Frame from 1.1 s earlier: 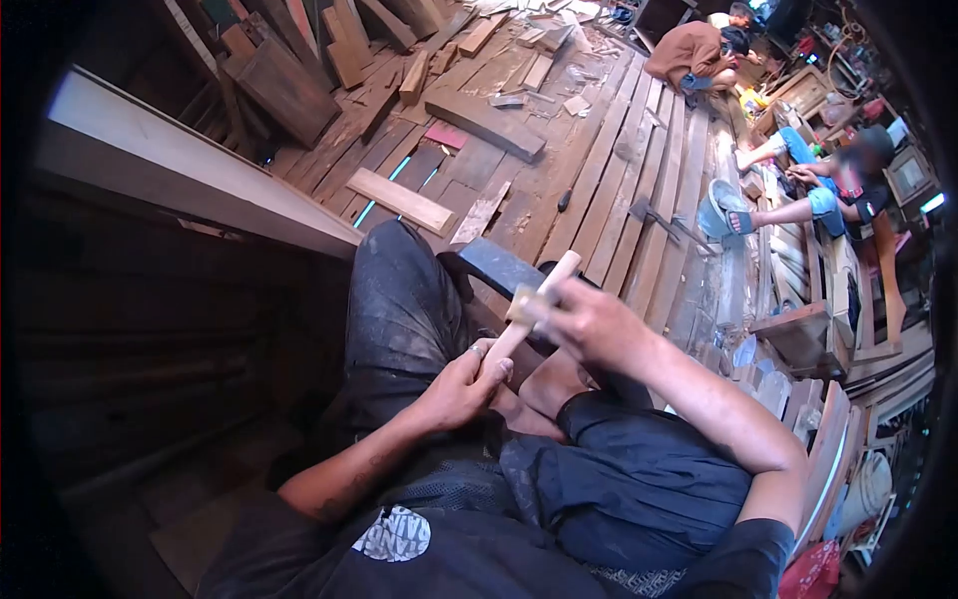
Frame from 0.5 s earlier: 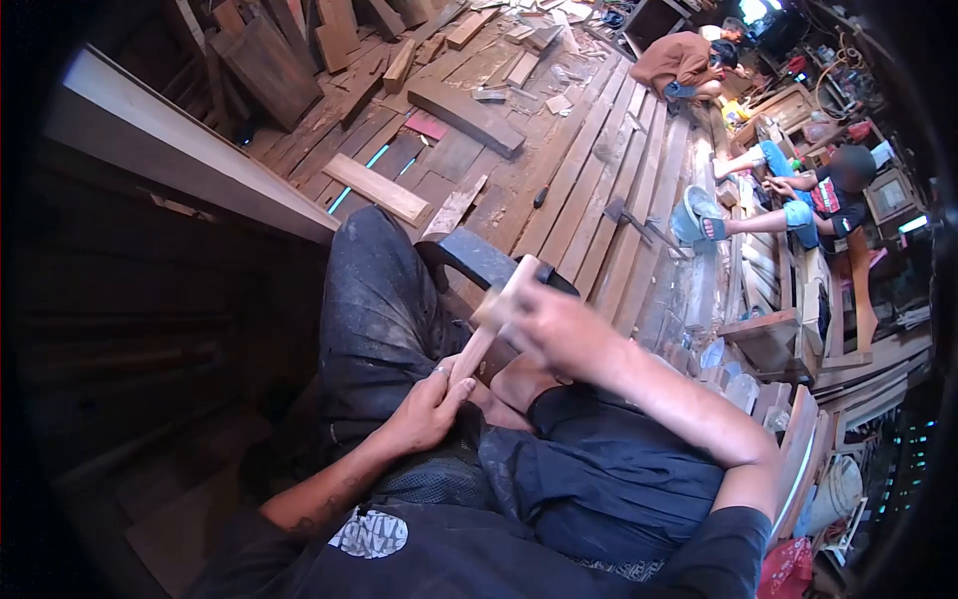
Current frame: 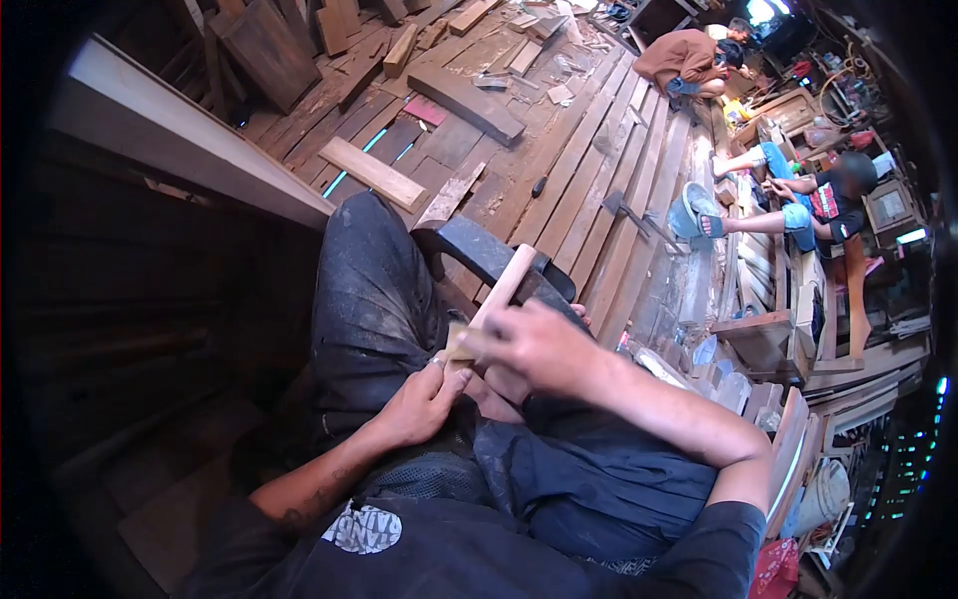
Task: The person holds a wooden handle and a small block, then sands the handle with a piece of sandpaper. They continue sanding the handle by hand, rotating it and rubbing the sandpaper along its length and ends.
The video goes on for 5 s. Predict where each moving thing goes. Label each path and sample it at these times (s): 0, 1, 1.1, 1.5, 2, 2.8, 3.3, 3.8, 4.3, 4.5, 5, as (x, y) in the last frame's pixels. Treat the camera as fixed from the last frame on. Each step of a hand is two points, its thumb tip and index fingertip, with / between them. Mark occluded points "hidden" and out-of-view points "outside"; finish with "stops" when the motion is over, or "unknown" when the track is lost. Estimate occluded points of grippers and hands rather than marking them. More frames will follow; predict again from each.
pale wooden handle: (491, 310) (486, 317) (492, 321) (495, 319) (492, 324) (492, 320) (490, 312) (485, 315) (478, 317) (474, 322) (474, 324)
small folded piece of sandpaper: (463, 343) (485, 300) (455, 362) (457, 354) (523, 265) (531, 264) (466, 340) (506, 278) (480, 302) (479, 301) (504, 282)
left hand: (463, 370)/(461, 368) (465, 371)/(466, 379) (467, 376)/(469, 386) (464, 373)/(468, 387) (463, 371)/(473, 375) (457, 363)/(473, 373) (446, 355)/(469, 368) (456, 367)/(471, 376) (459, 366)/(465, 378) (458, 372)/(460, 377) (463, 380)/(464, 368)
right hand: (497, 352)/(469, 333) (511, 322)/(487, 306) (496, 379)/(458, 368) (500, 361)/(466, 352) (537, 292)/(524, 278) (535, 289)/(527, 277) (503, 358)/(457, 340) (525, 302)/(493, 277) (512, 331)/(479, 302) (515, 329)/(476, 309) (533, 312)/(500, 285)

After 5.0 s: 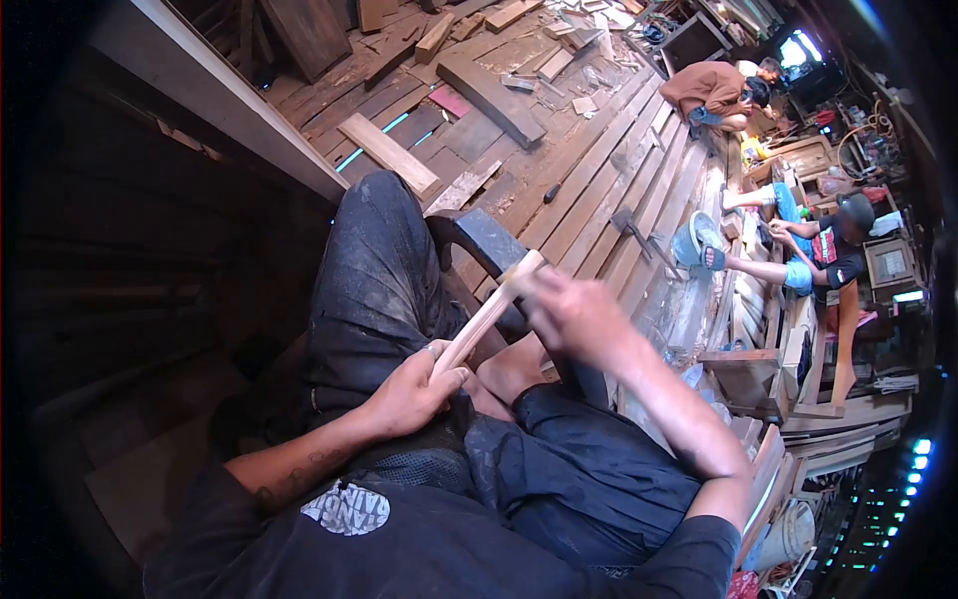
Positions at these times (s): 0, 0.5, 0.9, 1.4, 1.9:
small folded piece of sandpaper: (518, 280) (455, 351) (473, 319) (533, 268) (466, 337)
left hand: (464, 371)/(465, 360) (462, 372)/(462, 378) (458, 360)/(463, 343) (454, 352)/(462, 369) (443, 351)/(457, 349)
right hand: (542, 313)/(514, 282) (492, 375)/(456, 347) (510, 342)/(475, 311) (537, 308)/(522, 270) (492, 363)/(478, 339)

